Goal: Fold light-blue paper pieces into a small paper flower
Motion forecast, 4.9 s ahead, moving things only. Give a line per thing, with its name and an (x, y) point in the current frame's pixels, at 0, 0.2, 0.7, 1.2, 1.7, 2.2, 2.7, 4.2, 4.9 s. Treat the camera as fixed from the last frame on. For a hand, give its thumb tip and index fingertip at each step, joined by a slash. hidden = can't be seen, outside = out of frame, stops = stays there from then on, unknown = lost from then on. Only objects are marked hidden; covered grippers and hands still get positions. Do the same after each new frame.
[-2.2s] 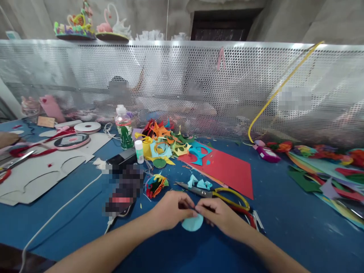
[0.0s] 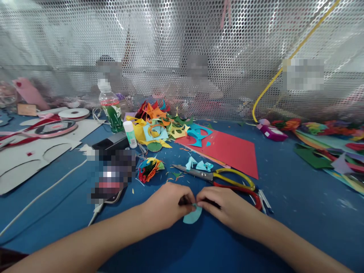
left hand: (195, 208)/(196, 207) (193, 204)/(196, 206) (190, 204)/(194, 206) (193, 208)/(194, 206) (195, 206)/(195, 206) (192, 206)/(193, 207) (190, 206)/(193, 211) (184, 210)/(186, 217) (187, 208)/(187, 211)
right hand: (199, 202)/(197, 206) (198, 205)/(196, 204) (199, 203)/(195, 205) (201, 204)/(197, 206) (200, 204)/(197, 206) (202, 206)/(198, 209) (201, 204)/(197, 207) (202, 204)/(196, 208) (204, 199)/(198, 199)

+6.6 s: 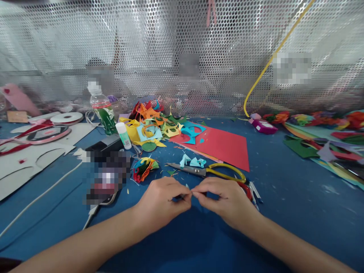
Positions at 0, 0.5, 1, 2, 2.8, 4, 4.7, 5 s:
light-blue paper circle: (188, 190) (192, 194) (191, 190) (196, 195) (197, 195) (196, 201) (194, 198) (195, 197)
left hand: (189, 194)/(193, 199) (190, 191)/(195, 193) (191, 185)/(192, 187) (192, 190)/(198, 189) (193, 193)/(200, 190) (191, 193)/(190, 195) (189, 196)/(191, 201) (191, 200)/(187, 203)
right hand: (196, 192)/(191, 196) (201, 186)/(199, 192) (199, 188)/(199, 190) (200, 188)/(197, 190) (199, 190)/(198, 192) (199, 192)/(197, 197) stops

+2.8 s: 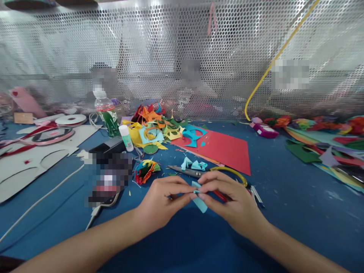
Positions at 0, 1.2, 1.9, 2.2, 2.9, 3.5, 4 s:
light-blue paper circle: (198, 198) (197, 204) (196, 201) (196, 200) (196, 206) (193, 215) (195, 218)
left hand: (195, 195)/(201, 193) (193, 196)/(192, 198) (191, 198)/(193, 203) (193, 203)/(189, 206) (192, 204)/(191, 187) (190, 214)/(193, 200) (193, 218)/(193, 211)
right hand: (201, 192)/(200, 195) (200, 194)/(199, 199) (200, 194)/(199, 199) (198, 195)/(197, 200) (199, 196)/(195, 191) (200, 212)/(192, 199) (199, 212)/(200, 215)

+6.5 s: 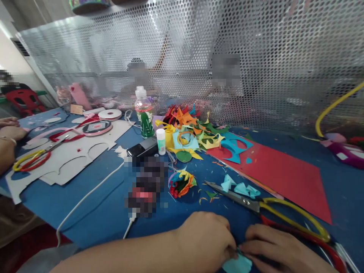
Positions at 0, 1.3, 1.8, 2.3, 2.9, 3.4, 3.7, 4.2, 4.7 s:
light-blue paper circle: (238, 264) hidden hidden (244, 230) (250, 239) (253, 242) (262, 252) (262, 254) (257, 254)

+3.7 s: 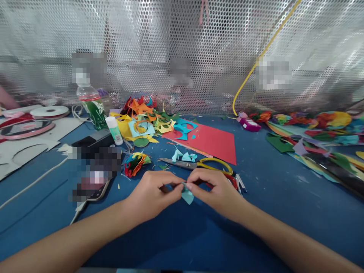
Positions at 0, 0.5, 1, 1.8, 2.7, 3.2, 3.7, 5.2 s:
light-blue paper circle: (187, 194) (187, 195) (185, 197) (186, 195) (187, 183) (186, 183) (186, 188) (186, 193)
left hand: (182, 187)/(188, 189) (184, 189)/(186, 197) (184, 192)/(183, 192) (182, 188)/(188, 189) (188, 192)/(181, 184) (182, 188)/(184, 189) (185, 190)/(181, 191) (187, 196)/(176, 192)
right hand: (188, 184)/(188, 190) (188, 186)/(188, 193) (190, 188)/(187, 193) (192, 184)/(190, 189) (190, 186)/(189, 188) (189, 188)/(187, 190) (190, 196)/(185, 193) (192, 198)/(184, 192)

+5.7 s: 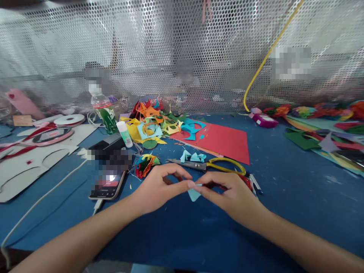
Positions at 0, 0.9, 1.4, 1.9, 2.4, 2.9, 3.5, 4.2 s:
light-blue paper circle: (194, 193) (189, 212) (191, 211) (190, 208) (189, 204) (191, 191) (196, 184) (198, 189)
left hand: (193, 183)/(190, 183) (189, 202)/(190, 205) (186, 202)/(189, 207) unknown
right hand: (197, 185)/(197, 191) (196, 201)/(191, 203) (195, 202)/(195, 206) (200, 199)/(195, 200) (197, 190)/(197, 193) (199, 185)/(194, 184) (200, 180)/(198, 182) (200, 184)/(201, 188)

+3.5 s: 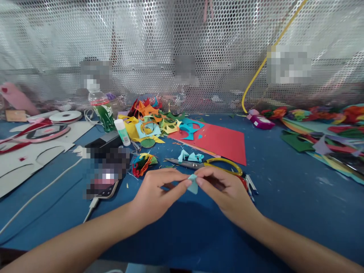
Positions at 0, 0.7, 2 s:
light-blue paper circle: (193, 184) (194, 189) (189, 191)
left hand: (190, 182)/(194, 183) (189, 184)/(193, 184) (193, 196)/(185, 192)
right hand: (197, 180)/(195, 182) (197, 184)/(197, 188) (194, 190)/(193, 195)

